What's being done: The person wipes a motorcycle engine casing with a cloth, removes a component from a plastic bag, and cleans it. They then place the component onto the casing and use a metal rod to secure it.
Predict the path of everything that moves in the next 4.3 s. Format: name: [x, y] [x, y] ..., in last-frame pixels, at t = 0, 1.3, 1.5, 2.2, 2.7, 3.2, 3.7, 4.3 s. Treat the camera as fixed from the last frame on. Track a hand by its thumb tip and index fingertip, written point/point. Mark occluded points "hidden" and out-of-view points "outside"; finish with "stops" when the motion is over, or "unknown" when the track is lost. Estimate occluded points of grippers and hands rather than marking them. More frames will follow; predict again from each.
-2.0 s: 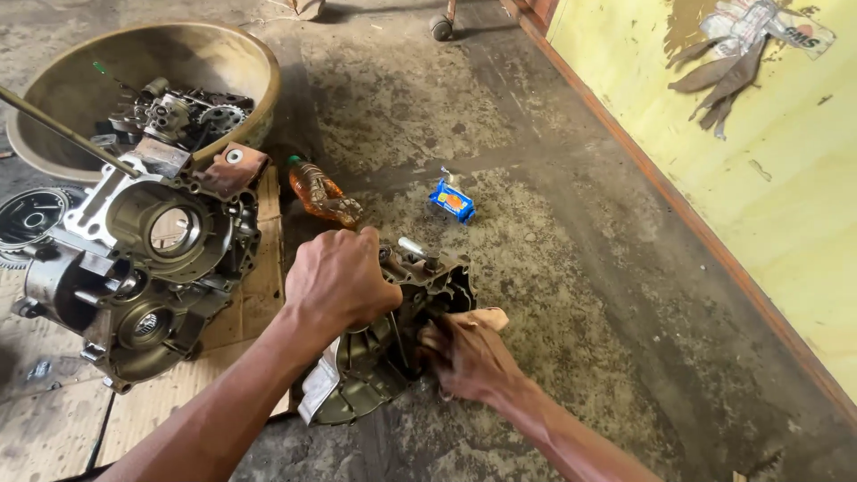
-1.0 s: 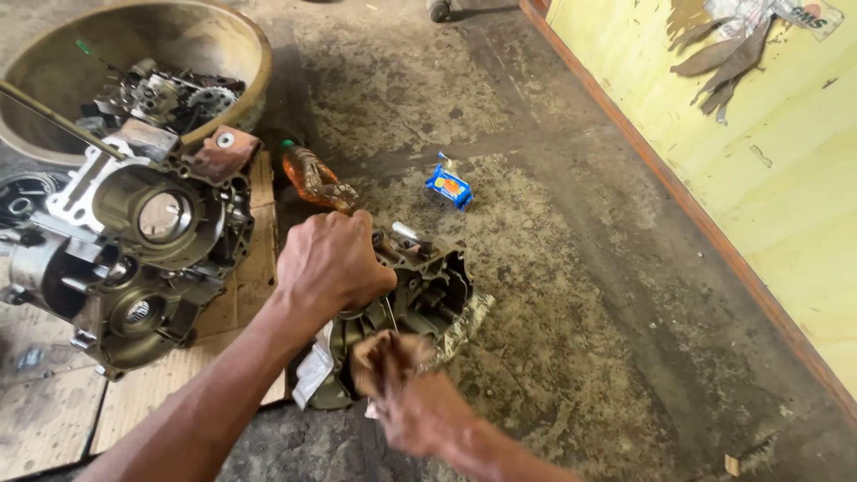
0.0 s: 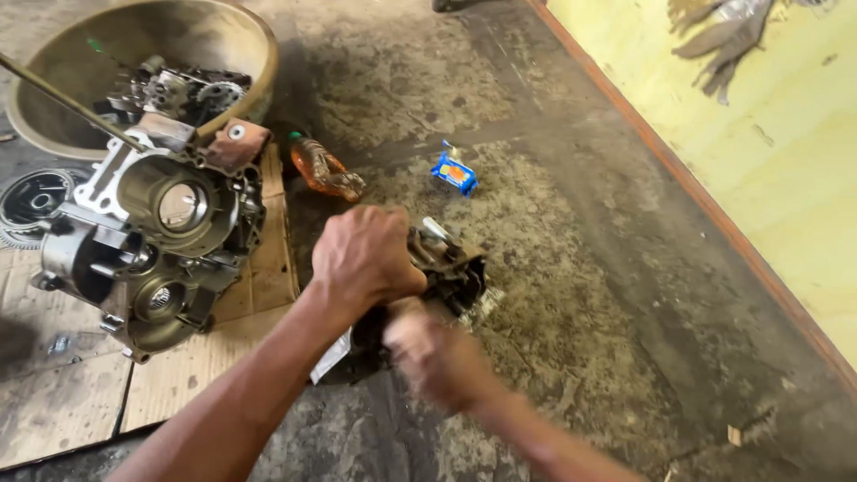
stained pink cloth: [406, 319] [364, 373] [421, 404] [406, 356] [433, 396] [470, 342] [393, 359] [394, 351]
left hand: [408, 271]/[392, 247] [395, 267]/[384, 248] [396, 265]/[384, 249] [388, 259]/[377, 239] [392, 263]/[379, 240] [383, 257]/[369, 238] [385, 258]/[373, 242] [394, 265]/[378, 245]
right hand: [410, 358]/[412, 347] [379, 387]/[368, 378] [382, 367]/[382, 376] [411, 403]/[418, 386] [426, 366]/[430, 353] [444, 346]/[440, 318] [411, 377]/[405, 352] [391, 377]/[399, 347]

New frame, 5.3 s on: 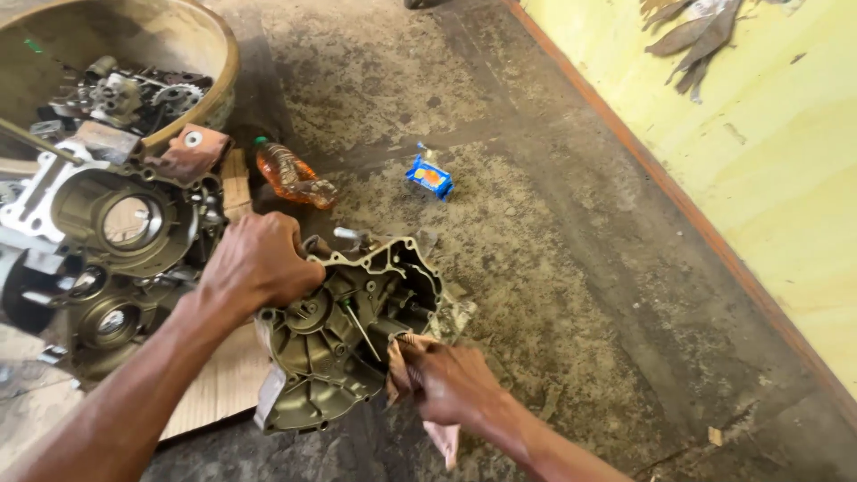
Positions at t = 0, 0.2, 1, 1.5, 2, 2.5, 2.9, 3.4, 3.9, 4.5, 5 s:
dark metal engine casing cover: [345, 332] [355, 332] [357, 337] [360, 338] [361, 328] [362, 332] [366, 337] [374, 330] [370, 331] [366, 342] [366, 337]
stained pink cloth: [415, 375] [419, 378] [406, 366] [412, 356] [445, 279] [499, 311] [446, 317] [511, 248] [559, 282] [588, 258] [520, 305]
left hand: [295, 265]/[279, 268] [299, 275]/[286, 275] [318, 282]/[301, 280] [321, 288]/[302, 288] [324, 279]/[302, 280] [319, 283]/[299, 282] [328, 286]/[311, 273] [322, 279]/[309, 273] [320, 281]/[306, 275] stops
right hand: [428, 398]/[416, 366] [423, 375]/[416, 353] [390, 350]/[399, 307] [383, 351]/[394, 314] [444, 329]/[431, 309] [474, 328]/[472, 312] [442, 361]/[415, 308] [528, 290]/[518, 253] [582, 267]/[561, 226] [615, 226]/[574, 224] [572, 267]/[525, 260]

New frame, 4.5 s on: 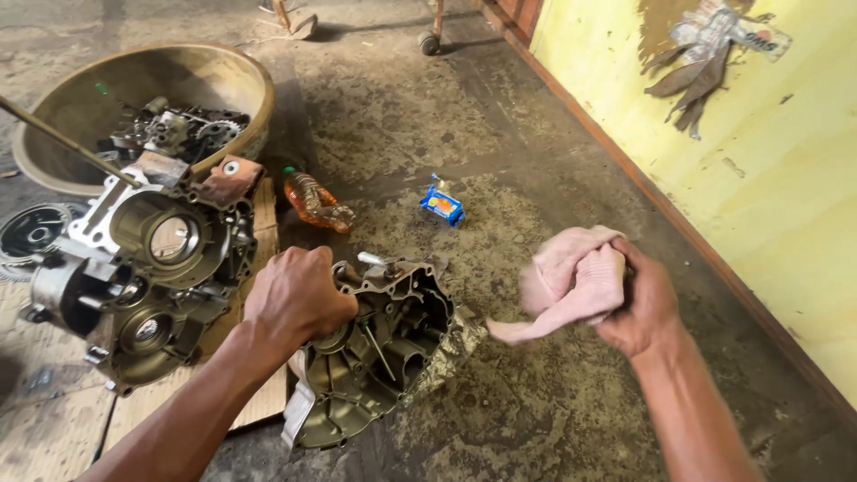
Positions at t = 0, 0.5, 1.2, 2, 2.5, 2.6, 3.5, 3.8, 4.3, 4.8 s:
dark metal engine casing cover: [368, 351] [368, 347] [365, 344] [373, 345] [375, 351] [376, 355] [372, 355] [385, 358] [376, 344] [383, 352]
stained pink cloth: [573, 278] [510, 321] [547, 343] [481, 377] [452, 354] [448, 340] [438, 390] [425, 386] [398, 379] [404, 391]
left hand: [326, 300]/[316, 294] [327, 297]/[316, 289] [327, 297]/[313, 291] [343, 300]/[329, 291] [348, 304]/[335, 291] [349, 304]/[335, 291] [375, 299]/[321, 321] [415, 308]/[365, 318] [413, 306]/[358, 303] [420, 311]/[358, 306]
right hand: [596, 248]/[560, 247] [556, 285]/[516, 280] [488, 365]/[481, 348] [465, 359]/[448, 335] [449, 366]/[453, 356] [473, 367]/[474, 369] [461, 399]/[456, 394] [417, 395]/[436, 399] [402, 362]/[391, 371] [408, 402]/[407, 402]

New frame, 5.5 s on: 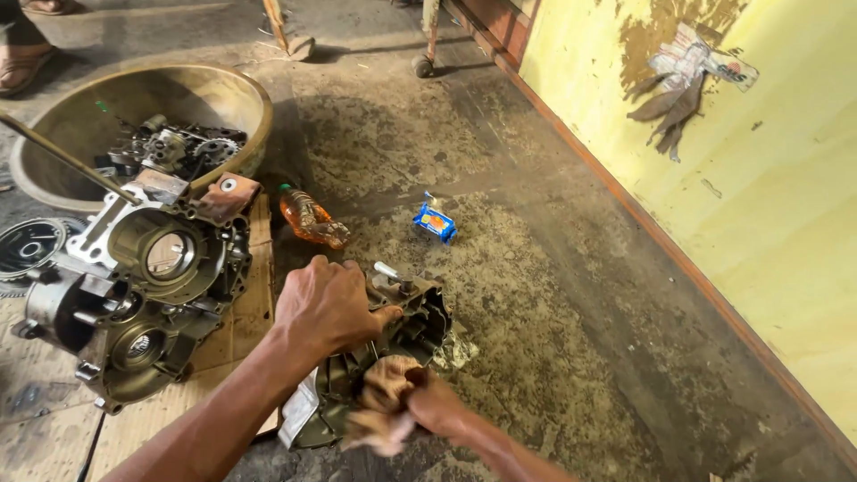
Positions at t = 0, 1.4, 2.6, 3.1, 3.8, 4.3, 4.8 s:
dark metal engine casing cover: [368, 352] [370, 360] [375, 365] [367, 364] [358, 370] [344, 378] [345, 380]
stained pink cloth: [386, 398] [417, 307] [428, 282] [408, 297] [368, 333] stops
left hand: [400, 314]/[341, 309] [364, 317]/[346, 301] [380, 313]/[360, 299] [410, 328]/[405, 254] [340, 259]/[366, 294] [339, 268]/[377, 313] [335, 267]/[357, 319]
right hand: [406, 393]/[394, 381] [413, 293]/[404, 310] [450, 322]/[437, 323] [401, 310]/[402, 310] [360, 383]/[353, 356] [333, 357]/[349, 348] [357, 361]/[364, 346]

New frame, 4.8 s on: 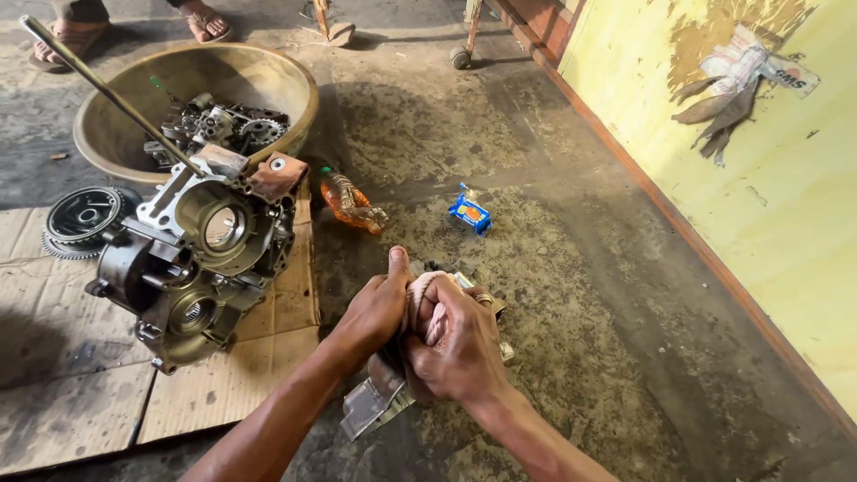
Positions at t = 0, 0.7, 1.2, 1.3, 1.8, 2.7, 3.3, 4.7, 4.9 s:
dark metal engine casing cover: [399, 359] [402, 362] [408, 357] [397, 345] [403, 349] [412, 321] [406, 317] [412, 322] [412, 322]
stained pink cloth: [426, 308] [426, 315] [436, 306] [428, 307] [417, 289] [467, 290] [425, 275] [444, 284] [441, 281]
left hand: [395, 251]/[409, 302] [401, 255]/[431, 299] [384, 248]/[414, 266] [368, 235]/[408, 261] [377, 234]/[419, 261] [376, 192]/[397, 241] [366, 205]/[415, 233] [407, 255]/[422, 258] [407, 256]/[421, 257]
right hand: [416, 340]/[426, 326] [430, 330]/[420, 312] [426, 299]/[429, 277] [423, 306]/[424, 274] [407, 306]/[404, 262] [472, 276]/[454, 258] [422, 264]/[402, 252] [458, 283]/[446, 270] [454, 294]/[441, 290]

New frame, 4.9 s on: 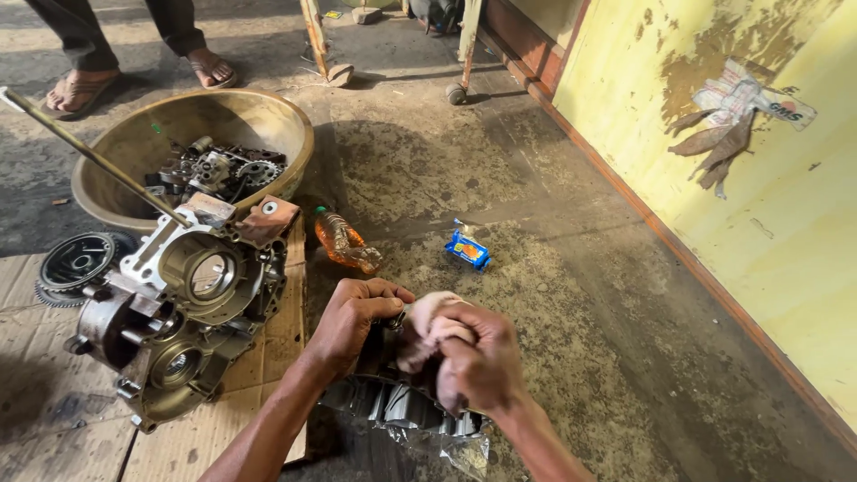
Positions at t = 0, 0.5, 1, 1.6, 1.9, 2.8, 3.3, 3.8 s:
stained pink cloth: [431, 332] [422, 325] [437, 305] [426, 304] [426, 307] [424, 326] [425, 315] [439, 300]
right hand: [446, 346]/[432, 342] [414, 339]/[414, 315] [430, 326]/[427, 315] [413, 323]/[410, 314] [412, 319]/[410, 316] [413, 323]/[406, 313] [417, 322]/[406, 317] [430, 305]/[421, 294]

